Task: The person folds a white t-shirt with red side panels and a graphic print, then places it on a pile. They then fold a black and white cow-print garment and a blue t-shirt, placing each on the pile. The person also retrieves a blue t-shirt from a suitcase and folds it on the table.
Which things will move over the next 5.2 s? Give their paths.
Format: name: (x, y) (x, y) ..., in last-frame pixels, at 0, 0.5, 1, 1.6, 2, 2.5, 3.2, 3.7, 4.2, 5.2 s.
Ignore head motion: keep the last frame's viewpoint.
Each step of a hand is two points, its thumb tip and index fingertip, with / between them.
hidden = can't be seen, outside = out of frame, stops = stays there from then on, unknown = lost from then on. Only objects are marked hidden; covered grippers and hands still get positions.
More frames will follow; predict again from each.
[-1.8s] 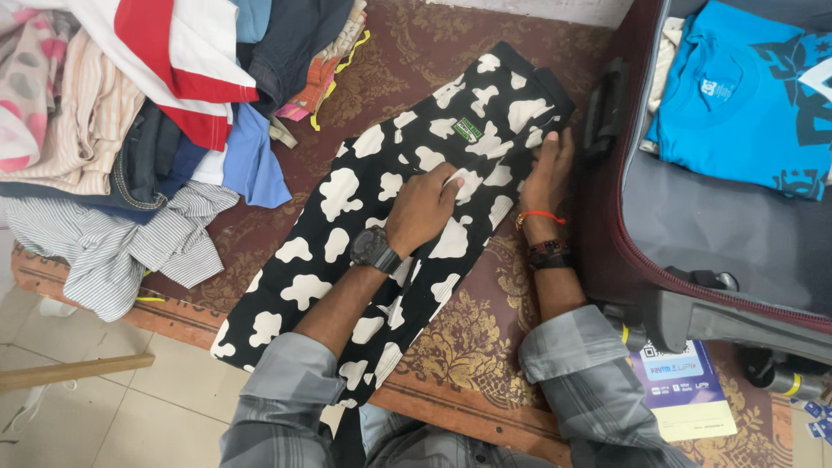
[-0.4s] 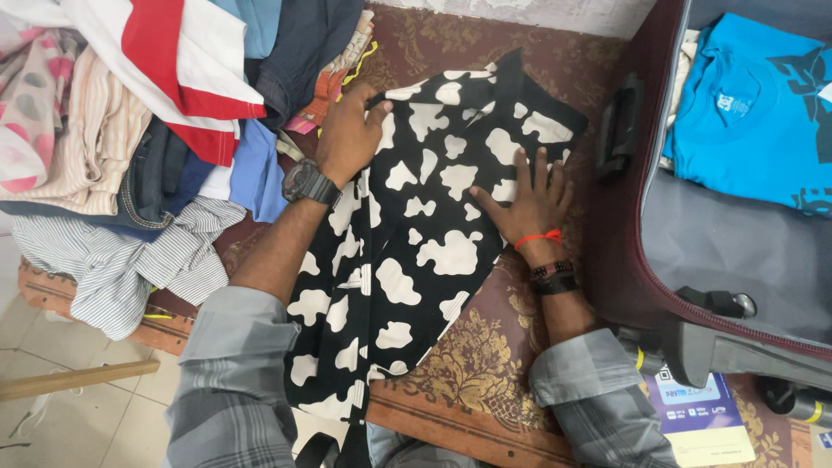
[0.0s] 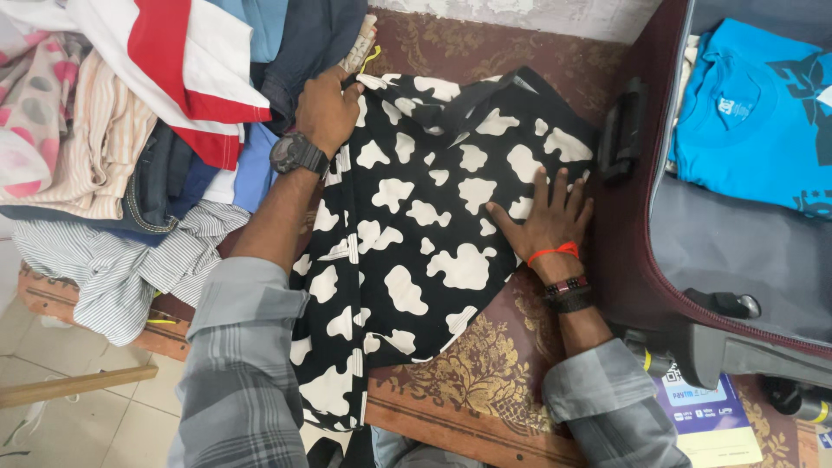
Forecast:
black and white cow-print pants: (410, 234) (415, 232) (421, 226) (416, 229) (402, 238) (373, 257) (383, 262) (375, 265) (367, 271) (341, 281)
left hand: (359, 86)/(348, 77) (396, 127)/(404, 75) (408, 46)/(405, 20) (420, 97)/(414, 71) (395, 183)/(376, 139) (357, 364)/(311, 340) (269, 396)/(266, 380) (294, 400)/(299, 383) (293, 387)/(284, 390) (114, 320)/(115, 319)
right hand: (488, 209)/(543, 168) (488, 219)/(540, 153) (483, 225)/(538, 141) (485, 223)/(540, 140) (483, 224)/(537, 141) (443, 242)/(479, 167) (432, 340)/(435, 236) (356, 380)/(334, 339) (362, 430)/(351, 416) (387, 462)/(407, 443)

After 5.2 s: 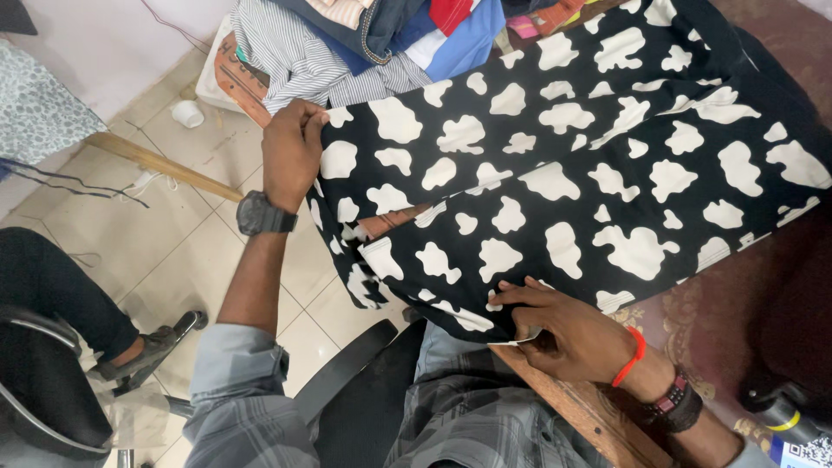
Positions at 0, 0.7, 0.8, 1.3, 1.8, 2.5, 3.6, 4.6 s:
black and white cow-print pants: (553, 175) (541, 174) (539, 171) (536, 167) (549, 186) (583, 196) (581, 180) (597, 168)
left hand: (323, 118)/(322, 118) (304, 171)/(303, 161) (295, 162)/(300, 160) (365, 137)/(356, 132) (519, 134)/(518, 90) (522, 103)/(511, 60) (665, 63)/(669, 12) (642, 88)/(647, 56)
right hand: (514, 354)/(541, 348) (510, 272)/(515, 197) (514, 280)/(517, 197) (527, 298)/(528, 207) (546, 326)/(545, 228) (568, 338)/(579, 252) (730, 142)/(810, 129) (751, 109)/outside

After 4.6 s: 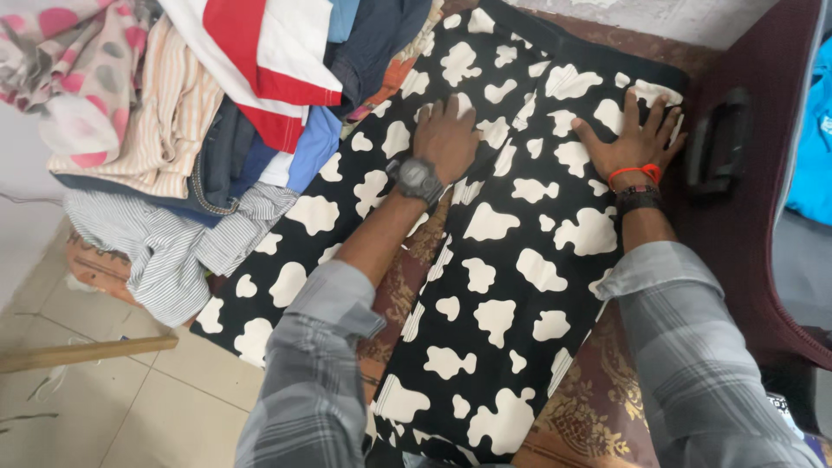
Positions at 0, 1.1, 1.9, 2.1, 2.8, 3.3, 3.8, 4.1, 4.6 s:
black and white cow-print pants: (474, 214) (449, 257) (444, 266) (445, 269) (443, 255) (444, 250) (450, 249) (456, 245) (463, 236)
left hand: (478, 137)/(471, 109) (402, 391)/(387, 384) (314, 391)/(293, 384) (307, 385)/(283, 372) (237, 373)/(221, 369) (254, 370)/(267, 368) (255, 370)/(272, 367) (269, 365)/(278, 364) (266, 371)/(272, 373)
right hand: (573, 128)/(632, 91) (459, 207)/(459, 189) (463, 210)/(461, 191) (451, 208)/(439, 193) (462, 200)/(458, 197) (461, 202)/(457, 198) (461, 201)/(456, 196) (465, 198)/(460, 193) (500, 222)/(503, 187)

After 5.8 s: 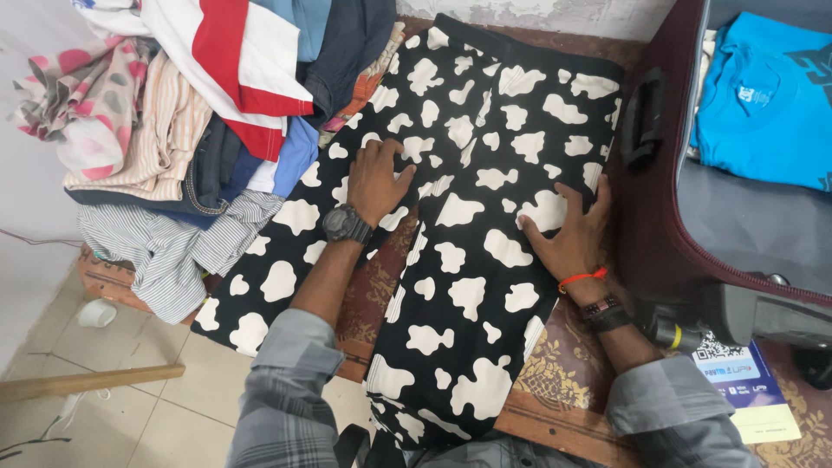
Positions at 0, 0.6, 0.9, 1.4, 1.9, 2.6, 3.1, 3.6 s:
black and white cow-print pants: (435, 214) (439, 211) (441, 217) (460, 244) (458, 249) (389, 272) (284, 289) (275, 273)
left hand: (410, 170)/(397, 151) (385, 146)/(349, 117) (390, 140)/(372, 130) (444, 157)/(439, 142) (491, 291)/(499, 254) (398, 333)/(387, 294) (277, 261)/(254, 221) (179, 162)/(198, 143)
right hand: (523, 223)/(561, 184) (555, 203)/(591, 175) (555, 200)/(603, 173) (539, 197)/(514, 197) (502, 219)/(492, 220) (425, 187)/(401, 191) (399, 153)/(356, 107) (291, 329)/(281, 262)

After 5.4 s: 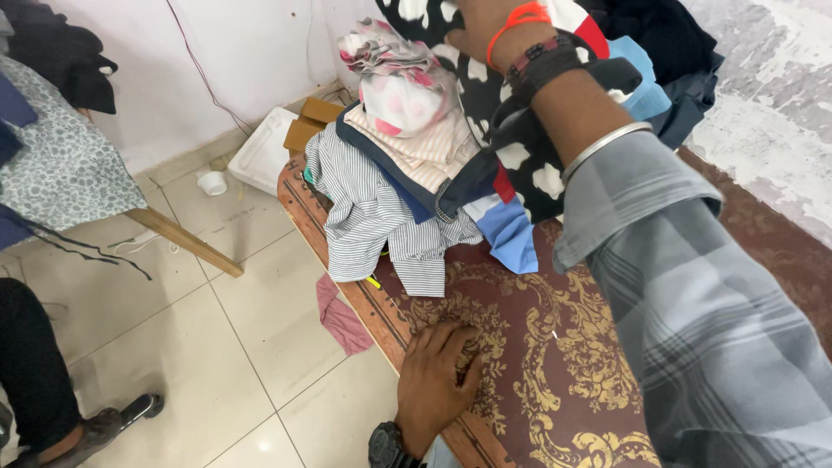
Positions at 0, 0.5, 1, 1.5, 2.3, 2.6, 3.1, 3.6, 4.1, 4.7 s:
black and white cow-print pants: (501, 110) (495, 111) (495, 123) (515, 100) (501, 152) (507, 146) (783, 328) stops
left hand: (478, 360)/(472, 332) (479, 360)/(473, 332) (478, 359)/(475, 334) (479, 359)/(476, 339) (474, 366)/(474, 350) (473, 367)/(472, 351) (470, 367)/(468, 351) (462, 364)/(460, 345) (470, 370)/(466, 346) (475, 378)/(467, 349)
right hand: (443, 46)/(435, 6) (441, 84)/(442, 37) (458, 72)/(453, 31) (409, 126)/(420, 62) (459, 147)/(468, 64) (463, 160)/(474, 75) (471, 185)/(477, 127) (565, 413)/(578, 350) outside outside

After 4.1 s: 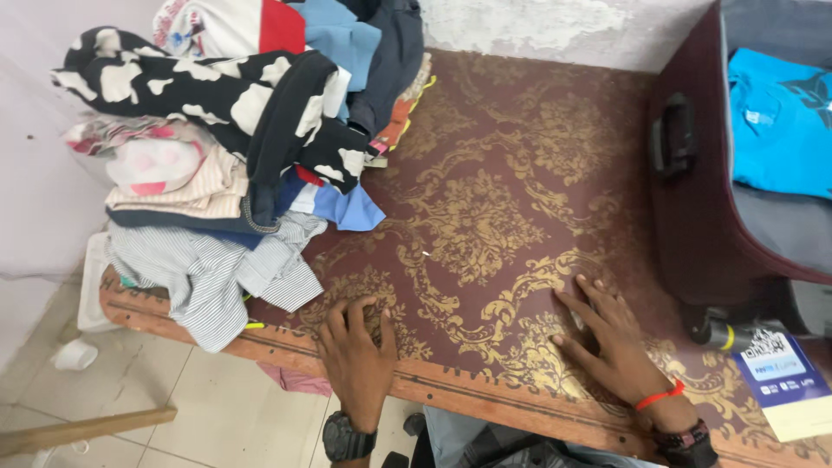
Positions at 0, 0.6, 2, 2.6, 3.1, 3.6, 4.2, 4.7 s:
bright blue printed t-shirt: (784, 124) (784, 124) (784, 124) (784, 124) (787, 128) (783, 133) (802, 122) (815, 122)
left hand: (386, 315)/(369, 301) (398, 317)/(376, 302) (614, 353)/(597, 314) (653, 346)/(642, 311) (642, 344)/(633, 313) (632, 346)/(622, 315) (650, 343)/(641, 313) (714, 296)/(706, 273)
right hand: (559, 340)/(560, 291) (554, 335)/(552, 290) (773, 431)/(746, 411) outside outside outside outside outside

